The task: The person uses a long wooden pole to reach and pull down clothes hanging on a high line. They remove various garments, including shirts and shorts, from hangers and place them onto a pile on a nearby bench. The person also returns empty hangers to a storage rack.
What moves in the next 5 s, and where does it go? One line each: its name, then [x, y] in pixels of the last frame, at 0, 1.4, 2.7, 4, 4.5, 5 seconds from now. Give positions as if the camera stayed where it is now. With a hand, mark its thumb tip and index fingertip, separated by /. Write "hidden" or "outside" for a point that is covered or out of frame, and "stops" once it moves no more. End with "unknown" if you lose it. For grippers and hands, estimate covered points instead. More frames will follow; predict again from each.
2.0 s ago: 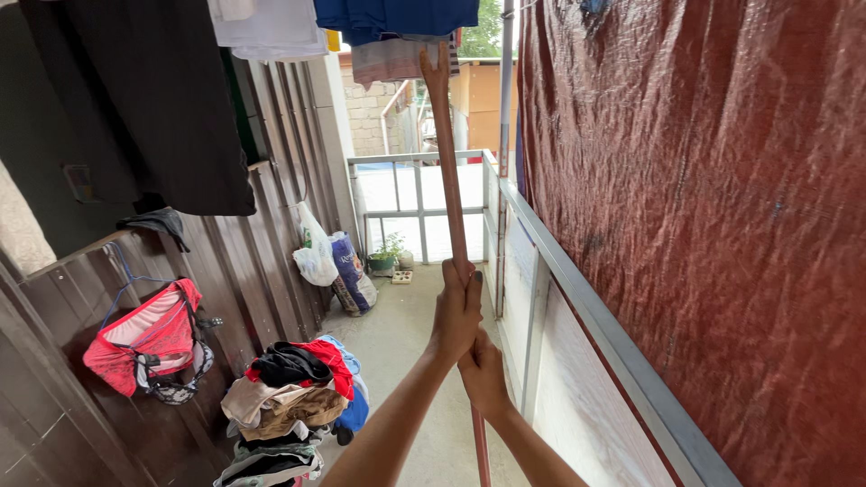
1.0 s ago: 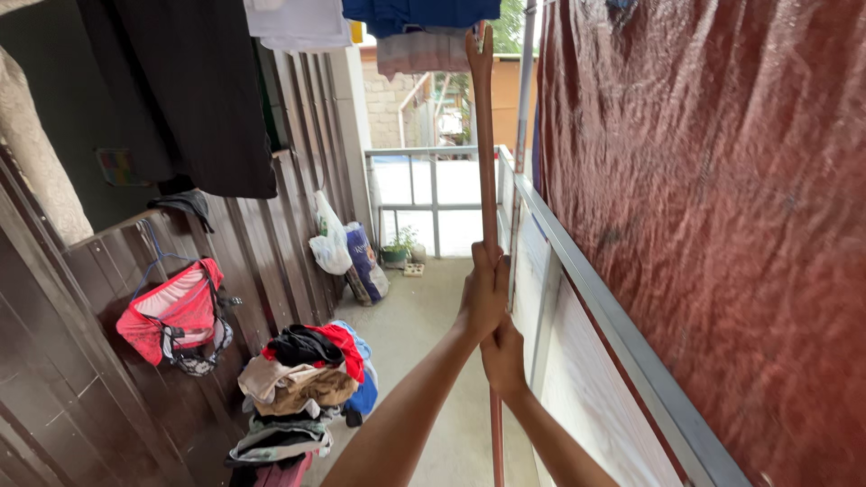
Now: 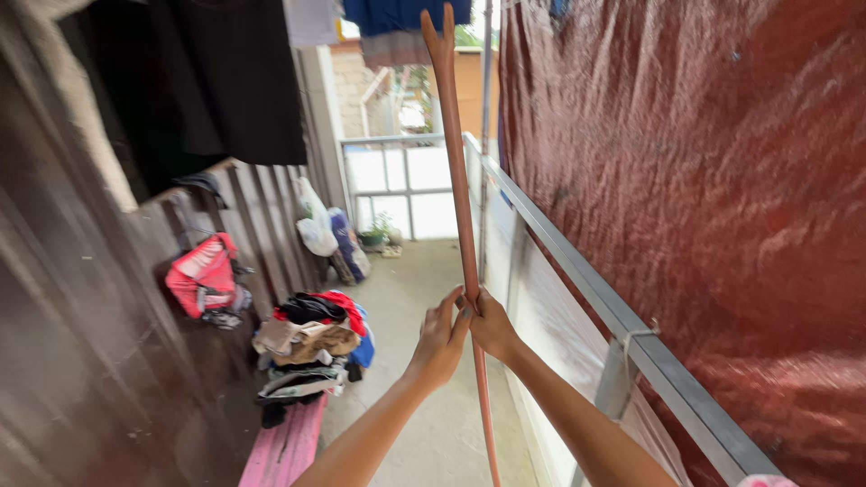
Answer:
long forked wooden pole: [468, 264] [71, 80] outside outside outside outside
left hand: [462, 316]/[454, 291] outside unknown
right hand: [458, 301]/[459, 298] [77, 226]/[121, 166] outside outside outside outside

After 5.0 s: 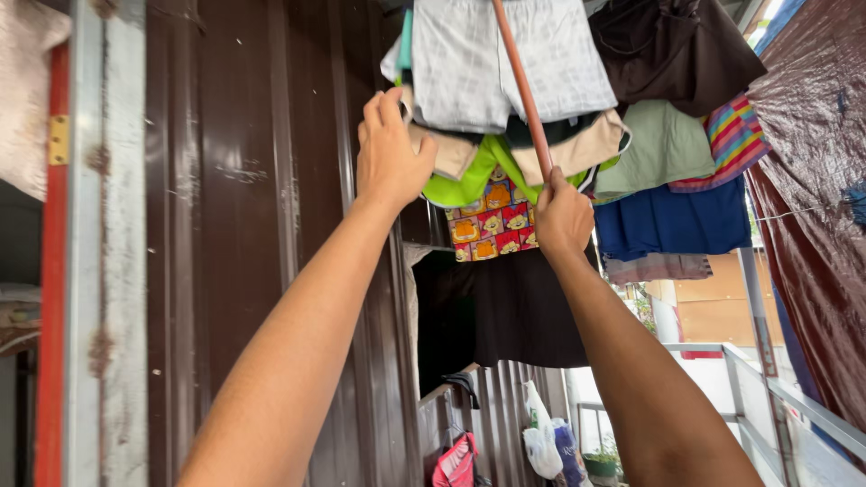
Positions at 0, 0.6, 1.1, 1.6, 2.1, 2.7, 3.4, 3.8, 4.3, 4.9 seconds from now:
long forked wooden pole: [529, 106] [544, 264] [563, 347] [656, 427] outside outside outside outside outside hidden
bunch of wire hangers: hidden hidden [501, 260] [573, 297] outside outside outside outside outside outside
light gray patterned shorts: [503, 61] [553, 258] [558, 397] outside outside outside outside outside outside outside
teal shorts with blue waistband: [405, 43] [407, 259] [431, 458] outside outside hidden hidden hidden outside outside
dark green and beige shorts: [534, 146] [450, 360] [669, 473] outside outside outside outside outside outside outside
lime green shorts: [487, 173] [456, 336] outside outside outside outside outside outside outside outside
left hand: [428, 137]/[396, 89] [449, 146]/[436, 113] [513, 150]/[491, 152] [558, 191]/[571, 206] [728, 330]/[742, 336] outside outside outside outside outside
right hand: [547, 185]/[553, 172] [525, 219]/[538, 237] [563, 359]/[562, 375] [666, 433]/[662, 466] outside outside outside outside outside outside

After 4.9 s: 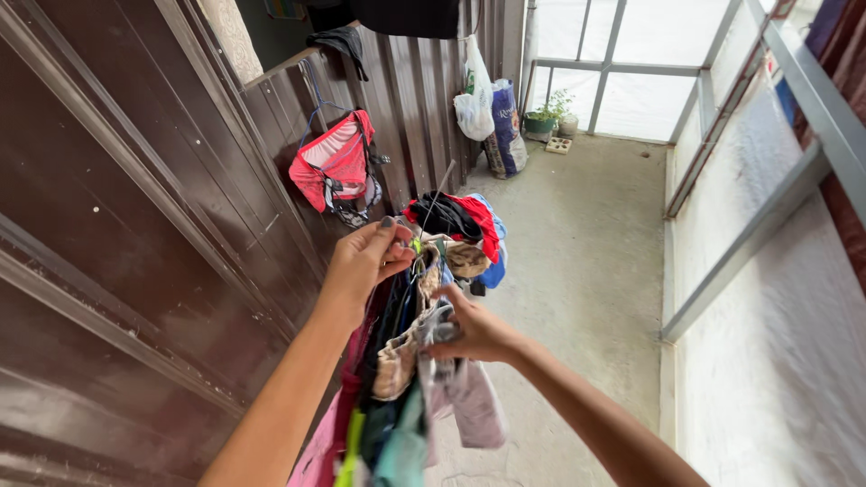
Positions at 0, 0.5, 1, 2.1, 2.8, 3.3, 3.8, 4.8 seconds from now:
bunch of wire hangers: [410, 271] [401, 212] [425, 171] [455, 141] [463, 152] [430, 201] [430, 240] [466, 182]
light gray patterned shorts: [460, 379] [492, 321] [554, 223] [472, 176] stops
teal shorts with blue waistband: [403, 446] [447, 283] [467, 219] [503, 161] [503, 199] [484, 230] [449, 213] [457, 257]
dark green and beige shorts: [399, 352] [420, 255] [437, 215] [477, 154] [504, 140] [481, 181] [481, 216] [507, 182]
lime green shorts: [352, 446] [427, 346] [443, 152] [460, 114] [548, 204] [527, 246] [525, 280] [527, 235]
maroon shorts: [352, 386] [400, 315] [407, 195] [449, 115] [523, 201] [509, 248] [493, 278] [491, 218]
left hand: [388, 221]/[407, 237] [377, 157]/[393, 165] [398, 123]/[409, 141] [428, 109]/[442, 128] [414, 116]/[422, 133] [378, 165]/[389, 179] [374, 209]/[387, 224] [425, 158]/[443, 178]
right hand: [431, 349]/[435, 297] [501, 331]/[496, 318] [536, 184]/[531, 182] [472, 198]/[463, 196] [466, 216]/[465, 213] [466, 220]/[467, 219] [427, 192]/[412, 184] [441, 226]/[426, 223]

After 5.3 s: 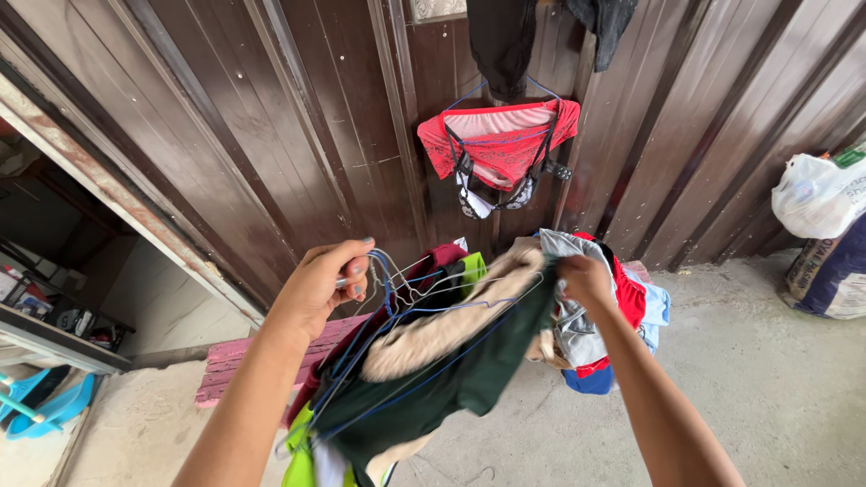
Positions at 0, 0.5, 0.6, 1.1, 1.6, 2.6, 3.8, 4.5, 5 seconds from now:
bunch of wire hangers: [399, 308] [473, 285] [484, 279] [518, 257] [531, 259] [485, 286] [429, 264] [485, 277] [461, 327]
dark green and beige shorts: [447, 352] [504, 366] [504, 379] [611, 461] [698, 352] [616, 351] stops
lime green shorts: [309, 446] [431, 398] [463, 398] [596, 352] [604, 363] [509, 384] [470, 350] [619, 385] [669, 314]
maroon shorts: [365, 331] [413, 350] [432, 354] [524, 361] [524, 365] [445, 386] [436, 257] [566, 347] [605, 302]
left hand: [364, 243]/[344, 274] [456, 212]/[452, 241] [463, 204]/[466, 232] [498, 179]/[501, 205] [511, 198]/[514, 228] [451, 210]/[473, 249] [323, 216]/[324, 223] [469, 197]/[455, 219] [468, 263]/[435, 281]
right hand: [568, 272]/[562, 269] [569, 350]/[564, 346] [576, 367]/[572, 367] [628, 401]/[626, 404] [681, 210]/[674, 206] [534, 298]/[528, 285] [592, 268]/[589, 244] [625, 324]/[622, 311] [635, 172]/[652, 146]

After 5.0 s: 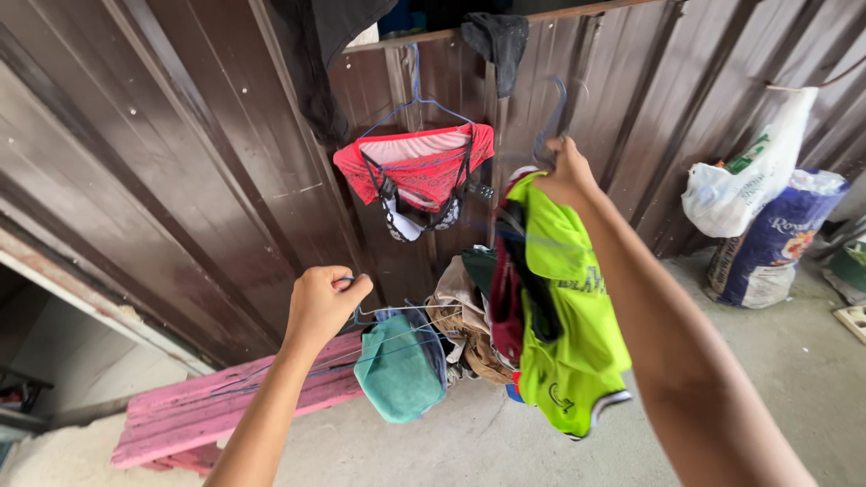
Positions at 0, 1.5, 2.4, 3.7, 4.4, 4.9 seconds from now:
bunch of wire hangers: [359, 345] [209, 376] outside outside outside outside
lime green shorts: [566, 311] [531, 316] stops
maroon shorts: [506, 304] [458, 312] stops
left hand: [364, 277]/[329, 299] [206, 290]/[195, 282] outside outside outside outside
right hand: [535, 173]/[550, 148] [276, 305]/[284, 313] outside outside outside outside

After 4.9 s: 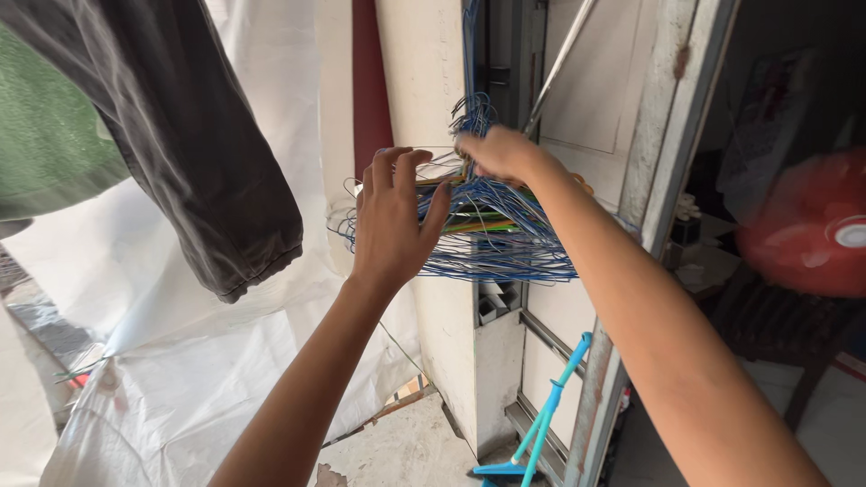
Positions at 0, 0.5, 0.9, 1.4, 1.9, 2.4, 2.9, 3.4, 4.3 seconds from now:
bunch of wire hangers: [484, 216] [435, 256] [435, 256] [435, 256] hidden hidden hidden hidden hidden
left hand: [443, 188]/[424, 156] [478, 211]/[484, 194] [650, 381]/[642, 298] unknown
right hand: [464, 137]/[486, 166] [717, 184]/[651, 201] outside unknown

